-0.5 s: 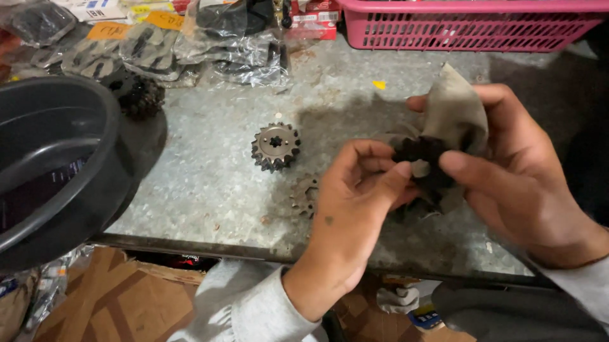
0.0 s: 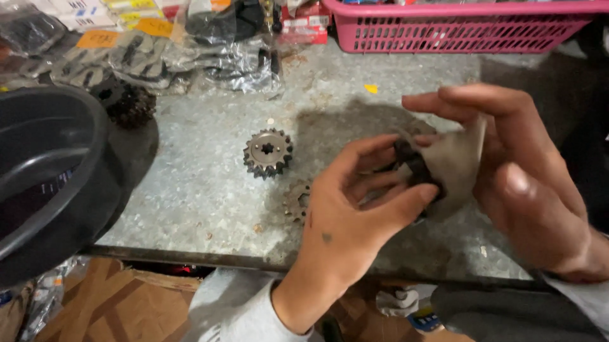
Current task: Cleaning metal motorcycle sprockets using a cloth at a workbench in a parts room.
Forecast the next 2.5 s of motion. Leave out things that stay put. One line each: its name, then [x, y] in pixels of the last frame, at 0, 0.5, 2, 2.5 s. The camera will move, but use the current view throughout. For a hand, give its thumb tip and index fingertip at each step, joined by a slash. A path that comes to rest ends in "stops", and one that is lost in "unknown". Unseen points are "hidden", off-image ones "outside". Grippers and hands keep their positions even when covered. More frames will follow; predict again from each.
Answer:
dark metal sprocket: [415, 173] [412, 180] [379, 156] [381, 153]
grey cleaning cloth: [453, 166] [416, 170] [371, 156] [373, 150]
left hand: [425, 201]/[401, 145] [419, 206]/[401, 140] [349, 150]/[372, 140] [354, 152]/[377, 125]
right hand: [498, 174]/[446, 90] [431, 175]/[419, 151] [402, 209]/[374, 150] [401, 204]/[375, 144]

